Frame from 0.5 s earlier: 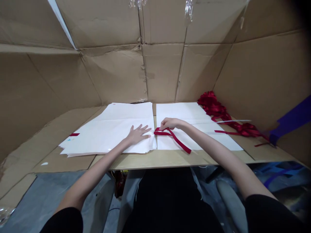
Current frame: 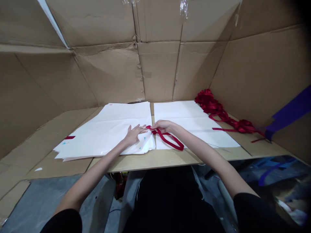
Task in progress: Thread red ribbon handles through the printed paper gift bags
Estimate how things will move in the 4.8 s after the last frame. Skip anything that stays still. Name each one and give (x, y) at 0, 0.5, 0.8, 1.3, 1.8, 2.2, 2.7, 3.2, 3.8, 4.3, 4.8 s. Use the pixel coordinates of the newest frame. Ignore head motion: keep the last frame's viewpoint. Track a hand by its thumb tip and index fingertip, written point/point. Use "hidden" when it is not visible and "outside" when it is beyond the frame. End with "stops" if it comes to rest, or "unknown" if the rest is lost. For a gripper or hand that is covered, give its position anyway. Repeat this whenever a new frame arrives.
red satin ribbon: (168, 139) (165, 137) (164, 136) (169, 134) (166, 134) (164, 137) (162, 137) (164, 140) (162, 138) (154, 134) (155, 134)
thin metal threading rod: hidden hidden hidden (213, 122) (203, 118) (195, 122) (187, 127) (173, 130) (167, 131) (151, 133) (155, 132)
left hand: (139, 138)/(149, 129) (148, 126)/(149, 126) (146, 126)/(147, 125) (147, 126)/(147, 124) (148, 127)/(148, 125) (149, 129)/(150, 128) (148, 133)/(152, 132) (151, 141)/(150, 134) (151, 144)/(152, 136) (152, 143)/(152, 136) (140, 132)/(142, 126)

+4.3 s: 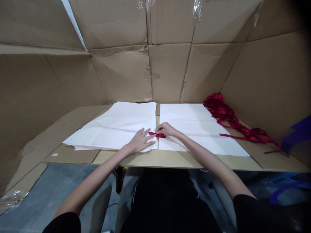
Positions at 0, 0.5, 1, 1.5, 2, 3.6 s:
white printed paper gift bag: (119, 126) (118, 126) (121, 127) (129, 127) stops
red satin ribbon: (158, 135) (159, 134) (163, 133) (94, 130) stops
thin metal threading rod: (155, 133) (159, 132) (171, 130) hidden hidden hidden
left hand: (155, 143)/(155, 135) (144, 130)/(146, 126) (141, 135)/(140, 128) (153, 133)/(152, 127) (97, 121)/(98, 121) (97, 128)/(100, 127)
right hand: (158, 133)/(156, 134) (168, 136)/(167, 133) (182, 130)/(181, 129) (168, 129)/(165, 129) (159, 136)/(157, 131) (161, 134)/(159, 129)

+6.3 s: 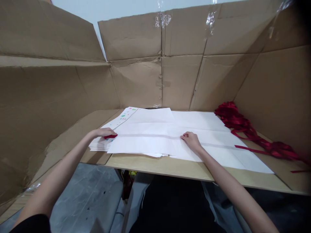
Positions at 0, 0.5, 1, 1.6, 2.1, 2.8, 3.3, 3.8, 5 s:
white printed paper gift bag: (147, 131) (148, 132) (148, 132) (147, 132) (147, 132) (142, 132) (138, 131) (133, 131) (134, 129)
red satin ribbon: (111, 137) (112, 135) (112, 135) (112, 135) (112, 134) (109, 132) (111, 132) (104, 129) (104, 129)
red satin ribbon: (249, 150) (249, 150) (249, 150) (249, 150) (249, 150) (249, 150) (249, 150) (263, 151) (205, 131)
right hand: (182, 137)/(182, 137) (183, 136)/(185, 136) (184, 136)/(186, 136) (184, 136)/(186, 136) (185, 138)/(187, 137) (180, 146)/(177, 136) (174, 148)/(172, 136) (228, 145)/(223, 142) (212, 140)/(206, 138)

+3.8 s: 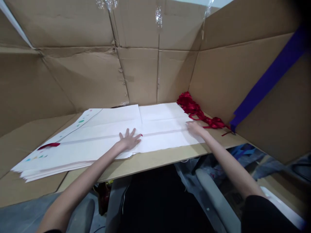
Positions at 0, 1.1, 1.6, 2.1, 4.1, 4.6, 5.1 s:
red satin ribbon: (206, 127) (167, 121) (146, 115) (147, 127) (151, 121) (147, 121) (157, 121)
thin metal threading rod: (78, 127) (78, 127) (78, 127) (78, 127) (78, 123) (77, 122) (142, 101)
left hand: (142, 139)/(141, 134) (158, 116)/(160, 117) unknown
right hand: (187, 128)/(184, 126) (175, 127)/(172, 126) (222, 118)/(220, 117) (160, 116)/(155, 113) (76, 136)/(70, 136) (61, 139)/(63, 140) (112, 111)/(106, 110)

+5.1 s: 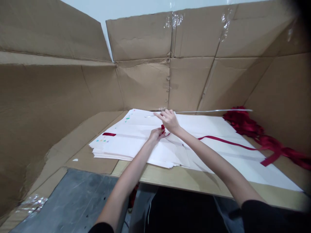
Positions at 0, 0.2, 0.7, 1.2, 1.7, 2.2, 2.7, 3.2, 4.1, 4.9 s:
red satin ribbon: (214, 138) (217, 139) (218, 139) (216, 139) (217, 139) (217, 139) (218, 139) (220, 140) (221, 139) (206, 140)
thin metal threading rod: (199, 112) (223, 129) (226, 137) (222, 138) (224, 139) (227, 142) (229, 146) (231, 153) (235, 151) (290, 147)
left hand: (165, 130)/(164, 128) (166, 130)/(166, 128) (170, 133)/(171, 131) (170, 133)/(166, 125) (173, 135)/(172, 134) (172, 134)/(171, 133) (174, 135)/(173, 133) (175, 135)/(175, 135) (179, 129)/(178, 130) (204, 125)/(198, 124)
right hand: (160, 116)/(154, 114) (181, 122)/(179, 123) (181, 128)/(179, 130) (180, 132)/(178, 133) (181, 133)/(178, 134) (181, 133)/(178, 134) (183, 133)/(179, 136) (181, 135)/(177, 137) (180, 132)/(179, 134) (200, 126)/(203, 131)

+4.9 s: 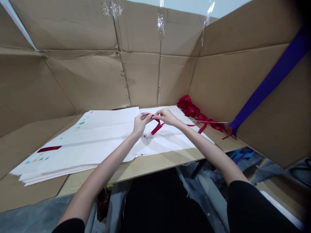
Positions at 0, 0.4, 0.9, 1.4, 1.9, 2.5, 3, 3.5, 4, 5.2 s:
white printed paper gift bag: (95, 138) (95, 138) (94, 138) (86, 140) (86, 140) (87, 139) (87, 140) (91, 140) (91, 140) (95, 140)
red satin ribbon: (157, 127) (157, 128) (179, 123) (164, 140) (161, 139) (168, 128) (172, 128) (171, 130) (176, 129) (175, 133)
thin metal threading rod: (187, 120) (183, 123) (222, 95) (177, 122) (170, 126) (161, 125) (154, 134) (146, 133) (136, 139) hidden
left hand: (153, 115)/(150, 115) (152, 119)/(150, 116) (138, 139)/(138, 133) (128, 139)/(131, 135) (128, 139)/(130, 134) (126, 146)/(129, 140) (134, 148)/(135, 139) (136, 149)/(135, 139) (136, 148)/(136, 139) (110, 139)/(111, 134)
right hand: (151, 116)/(155, 121) (154, 119)/(157, 123) (171, 105)/(169, 108) (140, 136)/(143, 135) (134, 139)/(138, 137) (131, 137)/(129, 134) (165, 132)/(163, 131) (153, 132)/(154, 133) (145, 137)/(144, 137) (140, 136)/(139, 137)

